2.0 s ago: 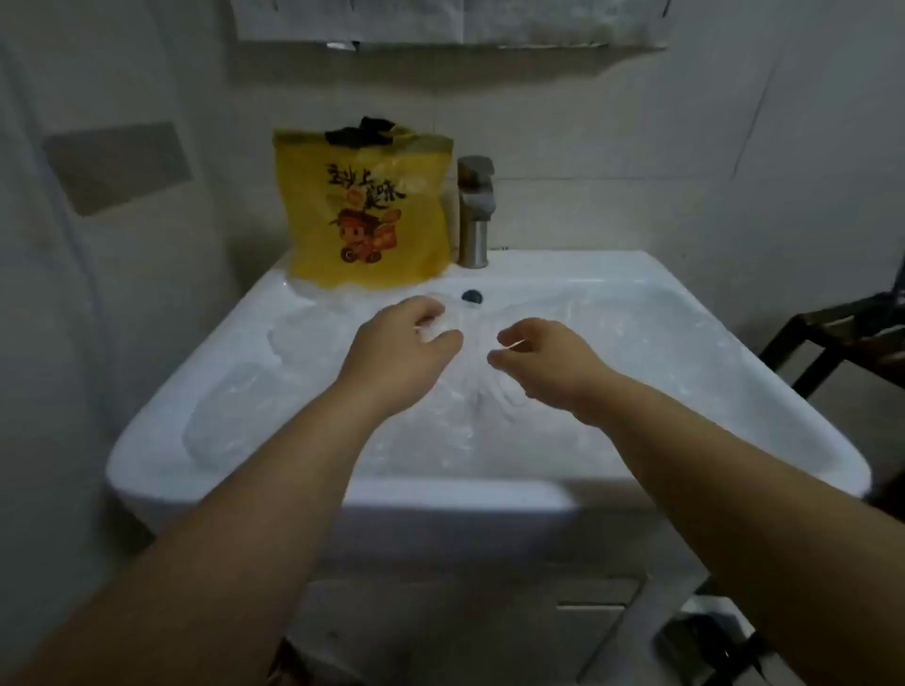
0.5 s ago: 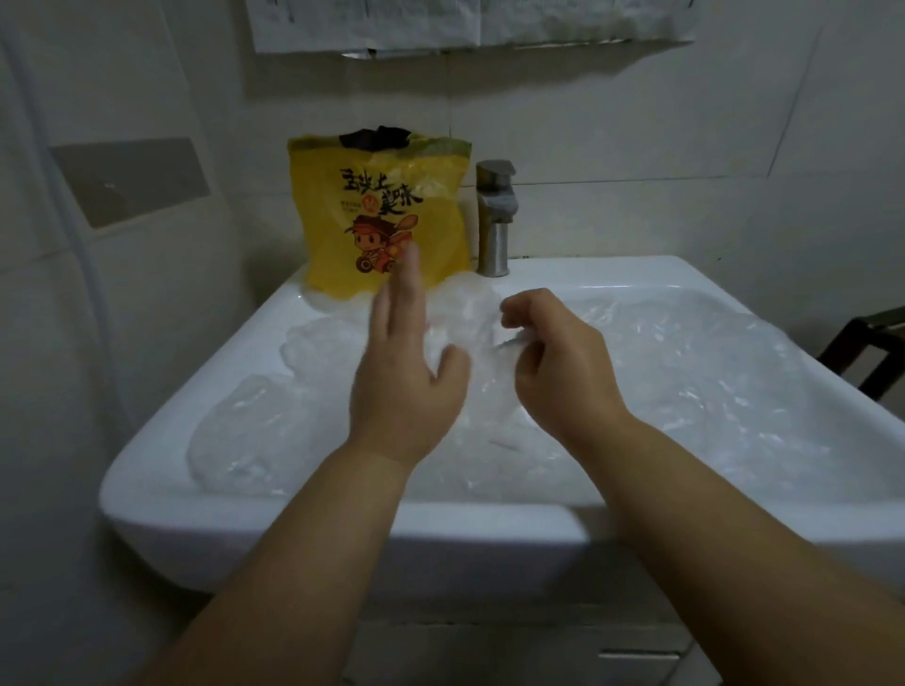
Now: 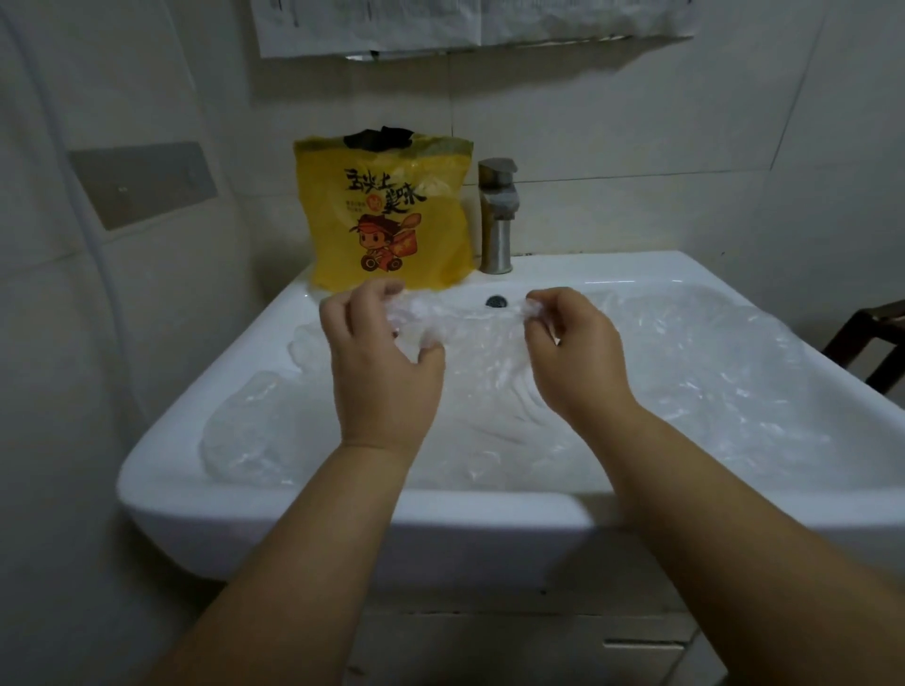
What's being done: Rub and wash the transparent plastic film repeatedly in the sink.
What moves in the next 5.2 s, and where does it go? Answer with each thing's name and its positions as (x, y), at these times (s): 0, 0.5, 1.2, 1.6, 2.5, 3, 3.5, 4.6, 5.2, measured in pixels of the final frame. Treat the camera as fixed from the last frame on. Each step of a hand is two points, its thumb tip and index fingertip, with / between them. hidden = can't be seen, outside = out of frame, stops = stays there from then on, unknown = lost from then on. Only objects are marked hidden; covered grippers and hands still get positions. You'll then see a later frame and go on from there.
transparent plastic film: (470, 347) (496, 367) (475, 361) (493, 347) (523, 392) (468, 333) (462, 332) (484, 337) (468, 347)
left hand: (426, 338)/(395, 283) (488, 380)/(468, 337) (393, 293)/(397, 304) (433, 317)/(438, 306) (519, 369)/(533, 370) (429, 304)/(444, 303) (385, 304)/(400, 299) (433, 320)/(383, 275) (403, 323)/(407, 294)
right hand: (531, 301)/(520, 292) (506, 326)/(522, 305) (539, 308)/(526, 304) (575, 268)/(549, 277) (531, 289)/(514, 280) (530, 293)/(506, 297) (529, 304)/(553, 268) (532, 318)/(551, 264) (521, 338)/(534, 296)

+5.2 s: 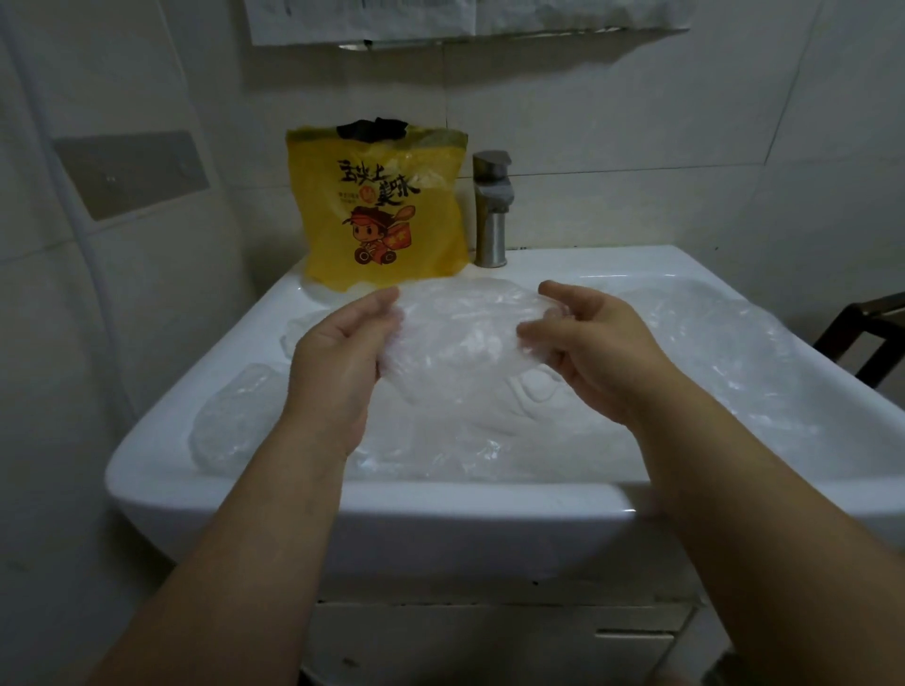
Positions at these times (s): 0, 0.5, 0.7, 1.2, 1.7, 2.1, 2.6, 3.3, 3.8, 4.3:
transparent plastic film: (461, 339) (455, 328) (455, 328) (471, 346) (483, 203) (431, 254) (437, 289) (457, 307) (488, 312) (486, 347)
left hand: (396, 315)/(399, 286) (392, 300)/(395, 282) (379, 291)/(384, 286) (408, 329)/(421, 319) (376, 277)/(469, 304) (471, 261)/(488, 270) (418, 275)/(432, 273) (471, 323)/(472, 300) (482, 334)/(508, 296) (516, 349)/(490, 276)
right hand: (515, 331)/(528, 289) (534, 303)/(525, 318) (536, 293)/(532, 304) (558, 326)/(543, 315) (512, 303)/(501, 307) (455, 320)/(459, 327) (494, 257)/(471, 269) (450, 315)/(453, 325) (469, 290)/(505, 287) (469, 341)/(496, 284)

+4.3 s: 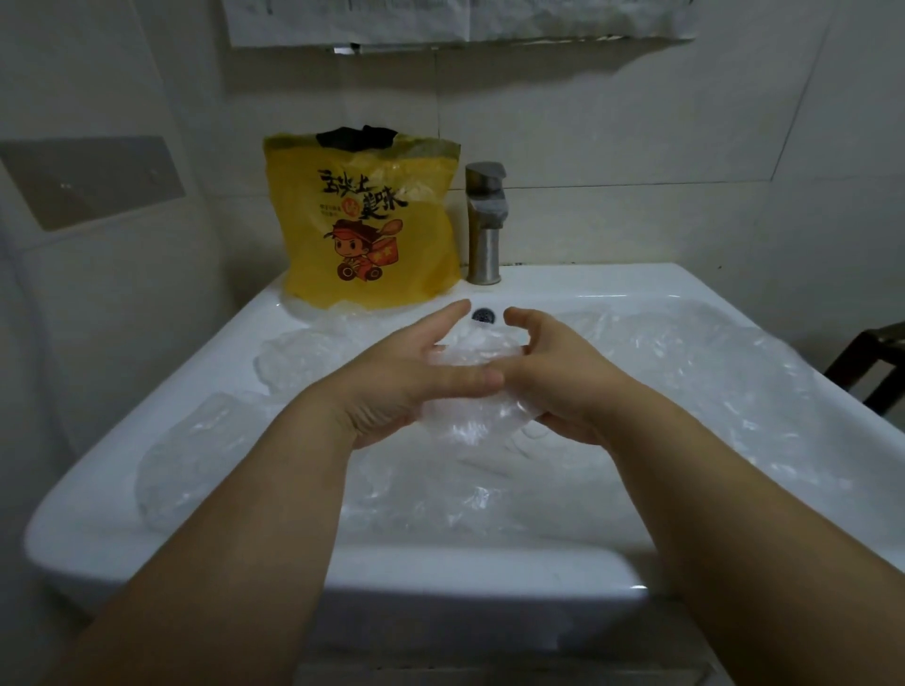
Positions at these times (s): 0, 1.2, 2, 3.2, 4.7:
transparent plastic film: (475, 379) (471, 332) (488, 356) (474, 333) (448, 325)
left hand: (508, 388)/(481, 299) (442, 333)/(457, 309) (439, 346)/(474, 348) (452, 329)/(458, 330) (428, 315)/(438, 316)
right hand: (456, 374)/(488, 307) (506, 337)/(498, 324) (490, 320)/(480, 338) (495, 325)/(500, 340) (469, 348)/(463, 362)

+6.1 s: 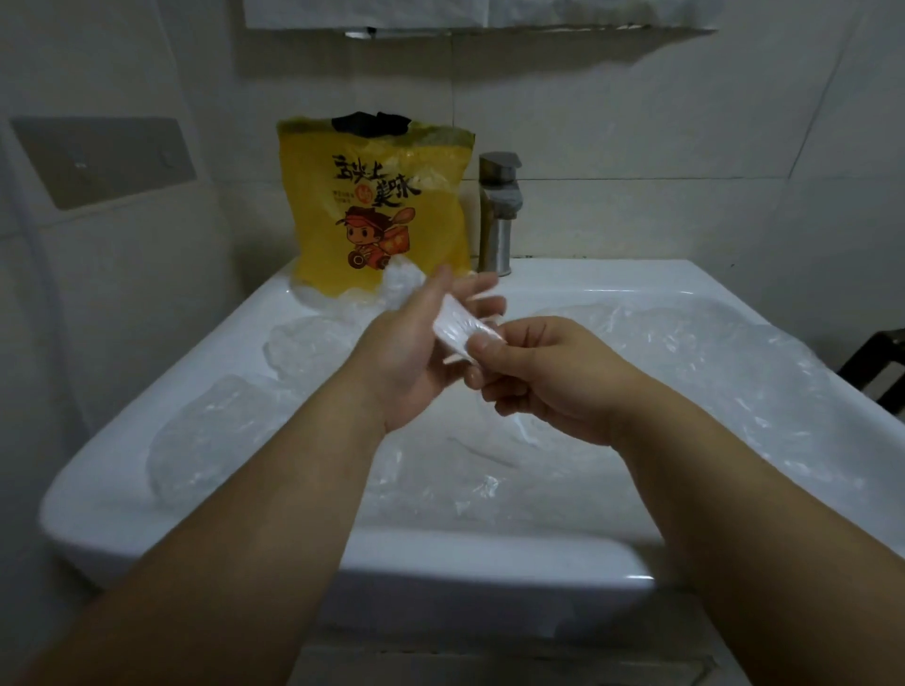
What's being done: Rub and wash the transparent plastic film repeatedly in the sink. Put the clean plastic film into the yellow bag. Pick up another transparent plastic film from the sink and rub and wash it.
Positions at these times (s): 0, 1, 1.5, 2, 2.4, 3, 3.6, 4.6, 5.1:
transparent plastic film: (447, 317) (499, 315) (491, 330) (441, 310) (453, 328) (448, 277) (346, 64) hidden hidden
left hand: (446, 265)/(501, 282) (466, 320)/(486, 305) (475, 323)/(474, 320) (527, 303)/(535, 321) (450, 261)/(485, 303) (410, 244)/(412, 252) (291, 26)/(291, 22) (396, 255)/(408, 249) (380, 335)/(389, 350)
right hand: (462, 340)/(458, 366) (538, 315)/(530, 306) (518, 336)/(512, 316) (478, 343)/(463, 349) (483, 351)/(480, 361) (496, 285)/(490, 297) (475, 89)/(463, 98) (404, 276)/(402, 282) (403, 396)/(433, 329)

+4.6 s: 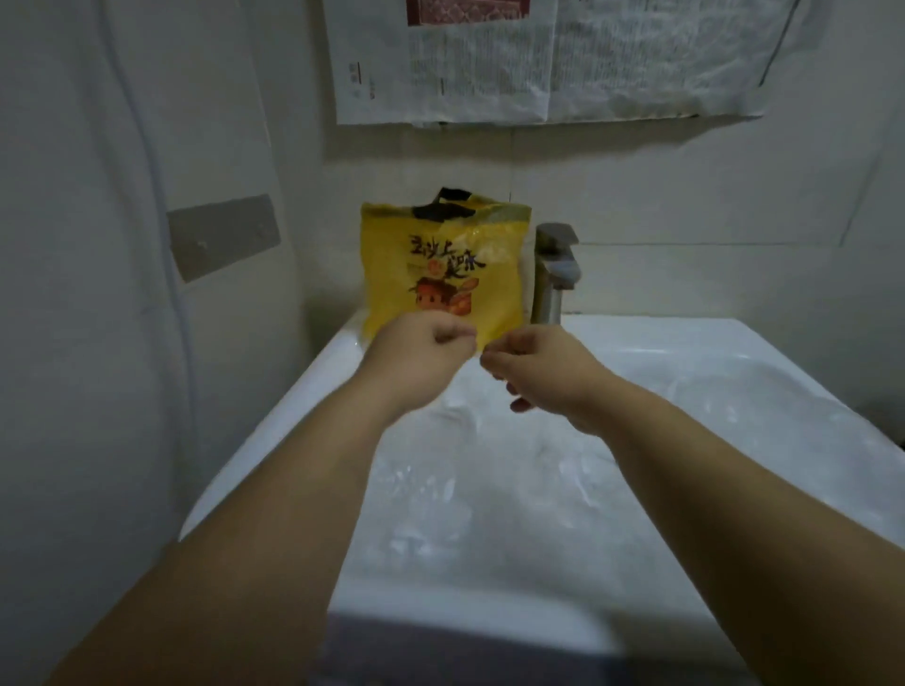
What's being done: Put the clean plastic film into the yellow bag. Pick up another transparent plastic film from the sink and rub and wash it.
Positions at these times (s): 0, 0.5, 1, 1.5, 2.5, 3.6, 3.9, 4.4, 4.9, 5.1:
transparent plastic film: hidden (462, 446) (544, 360) (556, 380) (529, 371) (550, 383) (575, 404) (516, 376) (533, 378) (525, 378)
left hand: (472, 329)/(480, 322) (456, 401)/(463, 414) (574, 382)/(529, 325) (575, 404)/(545, 345) (476, 319)/(489, 344) (442, 371)/(424, 301) (586, 386)/(582, 385) (474, 316)/(483, 312) (464, 336)/(480, 310) (481, 354)/(473, 309)
right hand: (478, 348)/(474, 351) (475, 457)/(498, 391) (568, 335)/(550, 345) (610, 358)/(621, 364) (596, 315)/(574, 326) (599, 325)/(582, 322) (580, 340)/(554, 347) (567, 344)/(546, 355) (595, 331)/(600, 313) (579, 382)/(576, 326)

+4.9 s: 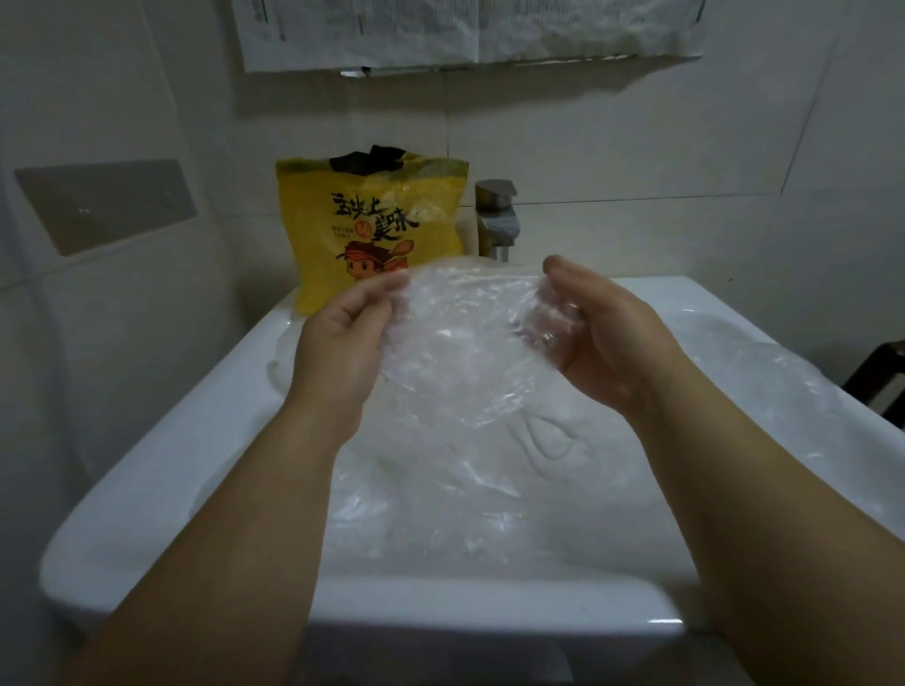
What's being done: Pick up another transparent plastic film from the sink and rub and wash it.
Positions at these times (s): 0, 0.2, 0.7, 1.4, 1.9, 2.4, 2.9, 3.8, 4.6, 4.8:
transparent plastic film: (467, 339) (461, 340) (459, 313) (461, 294) (405, 264) (384, 315) (429, 339) (461, 343) (464, 320) (464, 328)
left hand: (390, 299)/(403, 267) (410, 317)/(397, 268) (390, 287)/(398, 281) (411, 315)/(415, 301) (379, 247)/(432, 259) (341, 264)/(353, 257) (389, 316)/(411, 312) (479, 357)/(491, 334) (437, 319)/(442, 313) (436, 327)/(449, 309)
right hand: (530, 283)/(533, 262) (517, 340)/(513, 282) (534, 267)/(518, 275) (556, 271)/(544, 288) (458, 346)/(452, 357) (449, 387)/(451, 398) (437, 388)/(445, 269) (453, 333)/(481, 327) (486, 315)/(467, 300) (480, 337)/(465, 318)

